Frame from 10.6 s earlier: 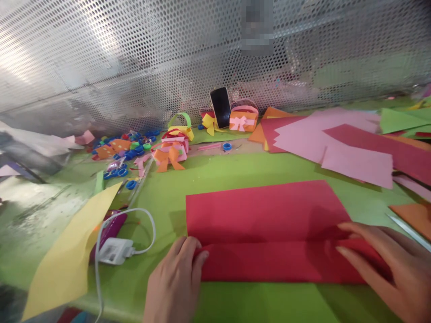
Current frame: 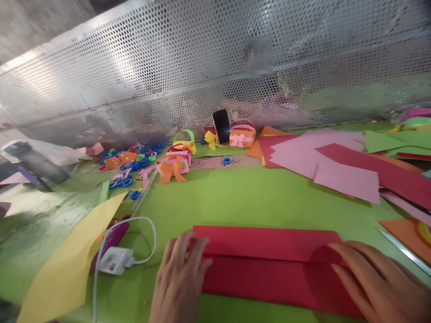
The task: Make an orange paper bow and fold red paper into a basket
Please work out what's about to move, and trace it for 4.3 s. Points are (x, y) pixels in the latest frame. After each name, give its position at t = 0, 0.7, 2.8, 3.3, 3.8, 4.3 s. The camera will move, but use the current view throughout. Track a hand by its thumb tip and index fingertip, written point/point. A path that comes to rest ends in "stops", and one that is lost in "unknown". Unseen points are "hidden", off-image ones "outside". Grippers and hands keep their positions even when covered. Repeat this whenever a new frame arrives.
large red paper sheet: (269, 267) (268, 263) (266, 261) (263, 260) (272, 264) (272, 265)
left hand: (200, 256)/(208, 239) (218, 244)/(227, 241) (258, 318)/(264, 266) (258, 322)/(265, 267) outside/(266, 269) outside/(269, 272)
right hand: (341, 271)/(330, 248) (351, 277)/(307, 245) outside/(319, 271) outside/(338, 298) outside/(273, 291) outside/(317, 271)

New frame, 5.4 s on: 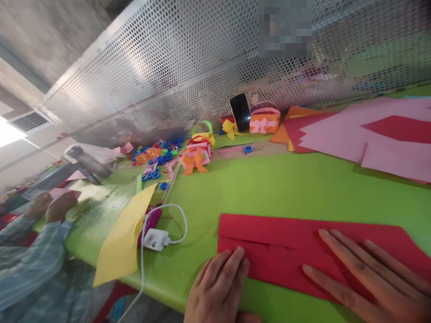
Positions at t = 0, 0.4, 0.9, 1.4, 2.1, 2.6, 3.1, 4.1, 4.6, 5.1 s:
large red paper sheet: (313, 258) (317, 256) (315, 256) (315, 257) (309, 247) (311, 263) (301, 239) (404, 265) (329, 215) (315, 206)
left hand: outside/(247, 263) (280, 317)/(264, 257) (268, 307)/(277, 277) outside/(216, 253) outside/(270, 238) (288, 310)/(267, 253) (257, 231)/(256, 233) (279, 248)/(275, 262) (256, 212)/(261, 225) (250, 203)/(256, 216)

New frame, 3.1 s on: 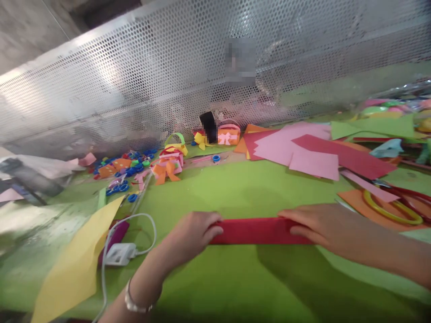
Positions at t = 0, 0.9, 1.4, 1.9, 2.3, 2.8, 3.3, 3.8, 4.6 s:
large red paper sheet: (253, 231) (306, 234) (268, 207) (260, 202) (279, 163) (238, 194) (258, 198) stops
left hand: (220, 229)/(220, 232) (235, 240)/(233, 253) (218, 212)/(223, 223) (214, 205)/(219, 217) (200, 183)/(204, 188) (252, 187)/(244, 182) (251, 192)/(247, 185) (247, 186)/(248, 182) (231, 197)/(223, 188)
right hand: (295, 227)/(282, 225) (274, 237)/(263, 245) unknown

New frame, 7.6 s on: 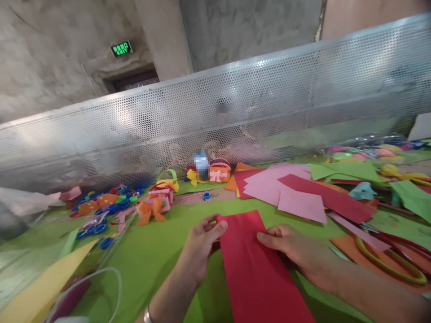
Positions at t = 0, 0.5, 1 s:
large red paper sheet: (256, 269) (249, 290) (197, 221)
left hand: (233, 221)/(228, 219) (235, 244)/(226, 257) (153, 215)/(151, 212)
right hand: (253, 233)/(266, 249) (250, 272)/(272, 275) (277, 228)/(283, 239)

